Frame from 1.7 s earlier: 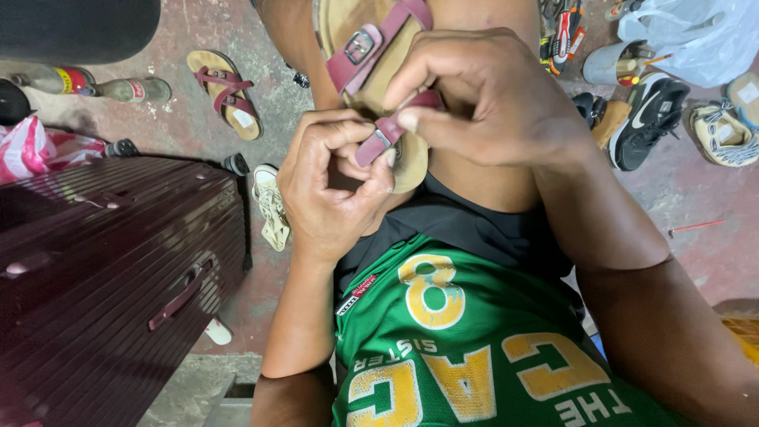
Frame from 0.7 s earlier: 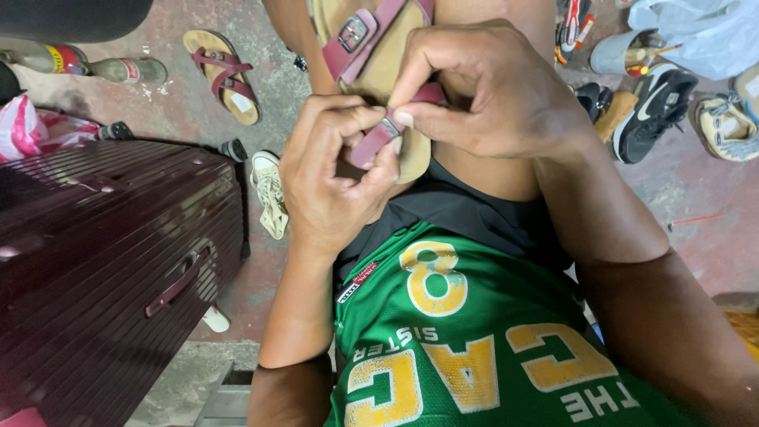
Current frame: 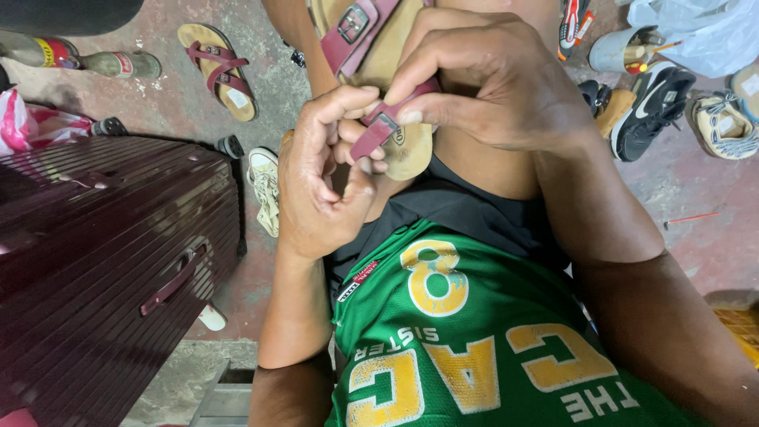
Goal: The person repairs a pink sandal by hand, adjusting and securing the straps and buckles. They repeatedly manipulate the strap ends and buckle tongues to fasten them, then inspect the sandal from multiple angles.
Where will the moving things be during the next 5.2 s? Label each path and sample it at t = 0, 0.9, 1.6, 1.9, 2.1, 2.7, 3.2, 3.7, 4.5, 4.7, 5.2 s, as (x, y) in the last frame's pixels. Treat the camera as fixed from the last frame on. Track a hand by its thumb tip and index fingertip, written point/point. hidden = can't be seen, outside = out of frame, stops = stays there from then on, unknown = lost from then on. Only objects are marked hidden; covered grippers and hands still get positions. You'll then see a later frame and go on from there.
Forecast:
pink-strapped sandal with tan footbed: (377, 69) (405, 60) (411, 62) (410, 65) (406, 67) (411, 66) (420, 67) (422, 62) (396, 69) (398, 62) (413, 59)
left hand: (360, 162)/(362, 103) (410, 148)/(391, 110) (417, 141)/(395, 111) (406, 136)/(397, 107) (405, 130)/(394, 105) (410, 149)/(395, 111) (435, 139)/(411, 91) (433, 140)/(412, 99) (402, 161)/(376, 134) (405, 159)/(379, 132) (431, 141)/(400, 113)
right hand: (400, 122)/(400, 104) (419, 182)/(436, 137) (428, 179)/(437, 172) (430, 178)/(438, 174) (428, 181)/(432, 177) (449, 166)/(457, 159) (496, 135)/(502, 118) (466, 165)/(471, 167) (430, 204)/(438, 200) (437, 191)/(440, 187) (500, 112)/(504, 99)

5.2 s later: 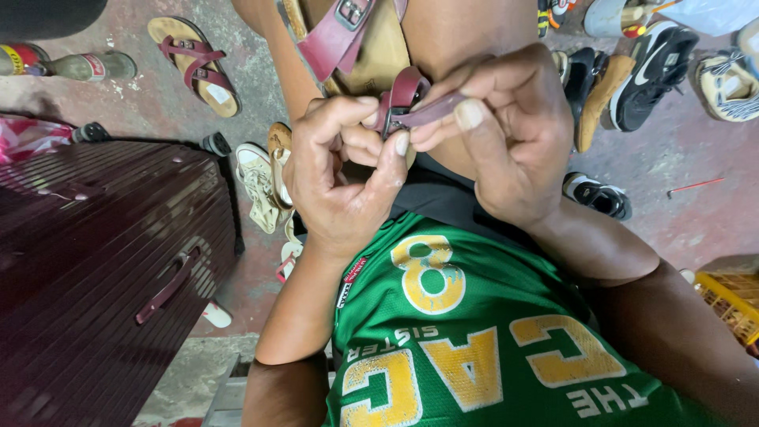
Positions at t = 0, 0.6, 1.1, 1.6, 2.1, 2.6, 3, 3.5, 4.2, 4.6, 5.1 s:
pink-strapped sandal with tan footbed: (370, 50) (362, 59) (370, 57) (373, 62) (367, 67) (370, 63) (368, 66) (367, 67) (357, 90) (361, 100) (381, 84)
left hand: (401, 137)/(362, 110) (391, 133)/(357, 104) (391, 128)/(370, 106) (393, 129)/(370, 101) (392, 139)/(369, 110) (392, 136)/(370, 101) (394, 137)/(371, 107) (392, 132)/(367, 112) (331, 207)/(329, 132) (345, 204)/(329, 140) (356, 168)/(334, 116)
right hand: (468, 103)/(474, 88) (466, 81)/(461, 79) (463, 78)/(459, 77) (456, 105)/(464, 92) (451, 110)/(455, 89) (427, 111)/(443, 88) (425, 116)/(434, 94) (395, 136)/(414, 127) (393, 167)/(388, 121) (382, 168)/(387, 143) (407, 154)/(424, 126)

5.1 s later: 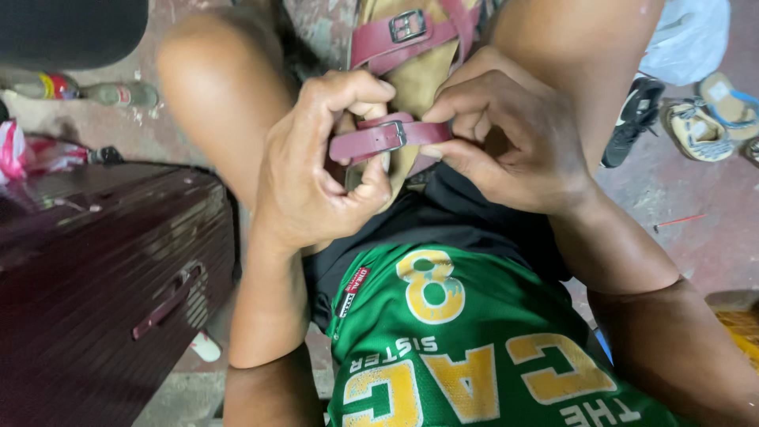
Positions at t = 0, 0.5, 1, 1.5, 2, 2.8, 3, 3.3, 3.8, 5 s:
pink-strapped sandal with tan footbed: (409, 77) (381, 97) (280, 113) (282, 117) (282, 119) (291, 117) (299, 119) (298, 112) (325, 134) (297, 135)
left hand: (383, 151)/(373, 95) (360, 160)/(330, 88) (299, 183)/(255, 122) (290, 183)/(259, 142) (288, 178)/(255, 141) (291, 182)/(254, 144) (299, 198)/(263, 152) (292, 192)/(255, 155) (316, 235)/(292, 187) (293, 162)/(271, 131)
right hand: (426, 143)/(442, 115) (407, 139)/(393, 111) (314, 175)/(313, 167) (320, 178)/(325, 170) (307, 177)/(320, 168) (306, 179)/(306, 141) (306, 196)/(314, 144) (332, 139)/(322, 74) (354, 139)/(329, 105) (327, 134)/(340, 131)

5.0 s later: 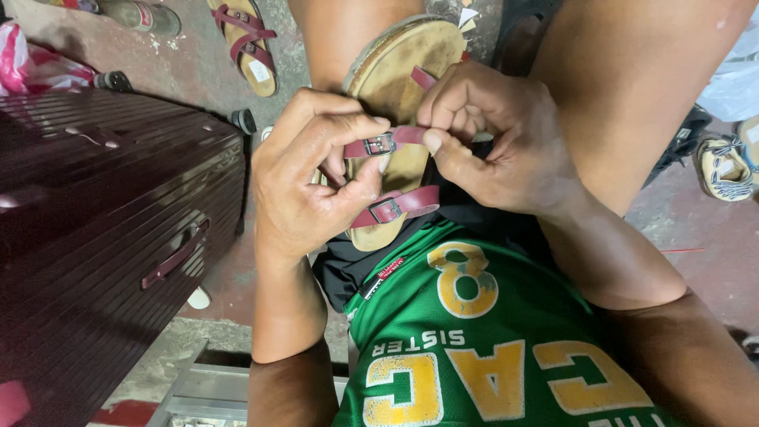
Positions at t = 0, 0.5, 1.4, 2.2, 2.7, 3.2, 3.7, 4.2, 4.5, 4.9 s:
left hand: (383, 158)/(376, 123) (381, 158)/(373, 125) (380, 159)/(374, 130) (376, 152)/(372, 125) (368, 147)/(357, 123) (367, 149)/(362, 124) (372, 149)/(368, 122) (371, 145)/(366, 104) (353, 146)/(345, 117) (354, 143)/(340, 126)
right hand: (427, 134)/(446, 135) (413, 140)/(430, 134) (401, 140)/(412, 132) (411, 139)/(412, 129) (413, 128)/(414, 117) (411, 124)/(409, 121) (408, 126)/(400, 122) (401, 129)/(407, 123) stops

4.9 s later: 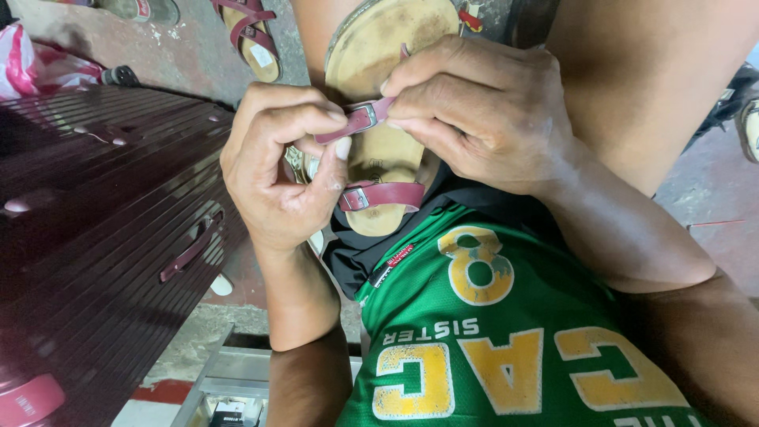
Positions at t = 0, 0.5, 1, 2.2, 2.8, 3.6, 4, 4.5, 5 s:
left hand: (347, 132)/(329, 114) (357, 127)/(327, 106) (353, 126)/(333, 103) (357, 121)/(336, 100) (374, 112)/(351, 75) (375, 107)/(352, 92) (375, 105)/(348, 93) (378, 106)/(354, 98) (371, 111)/(348, 99)
right hand: (393, 114)/(401, 109) (368, 145)/(375, 108) (373, 111)/(384, 104) (395, 96)/(398, 98) (407, 79)/(408, 85) (401, 98)/(401, 95) (402, 97)/(399, 97) (399, 107)/(398, 95) (413, 96)/(406, 84)

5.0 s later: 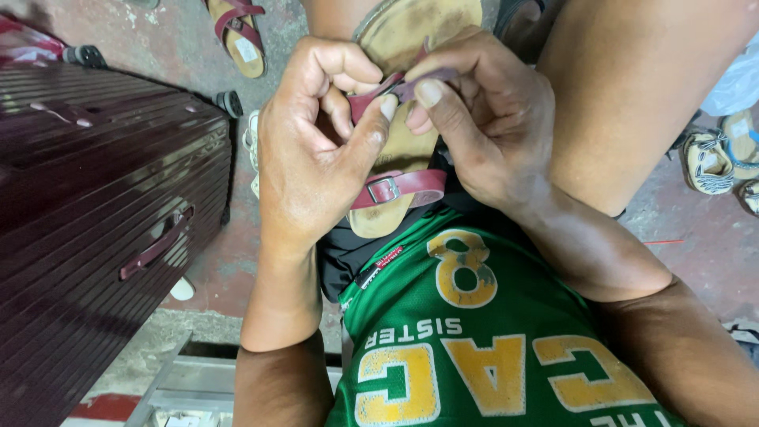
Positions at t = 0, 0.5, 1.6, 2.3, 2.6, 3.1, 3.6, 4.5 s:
left hand: (385, 101)/(365, 86) (388, 96)/(368, 93) (389, 105)/(375, 83) (375, 141)/(370, 65) (381, 123)/(364, 84) (369, 138)/(355, 103) (383, 144)/(354, 84) (388, 130)/(371, 82)
right hand: (430, 90)/(424, 77) (409, 98)/(413, 83) (425, 95)/(445, 84) (428, 111)/(414, 78) (418, 104)/(408, 89) (403, 119)/(401, 101) (390, 147)/(394, 112) (408, 105)/(428, 103)

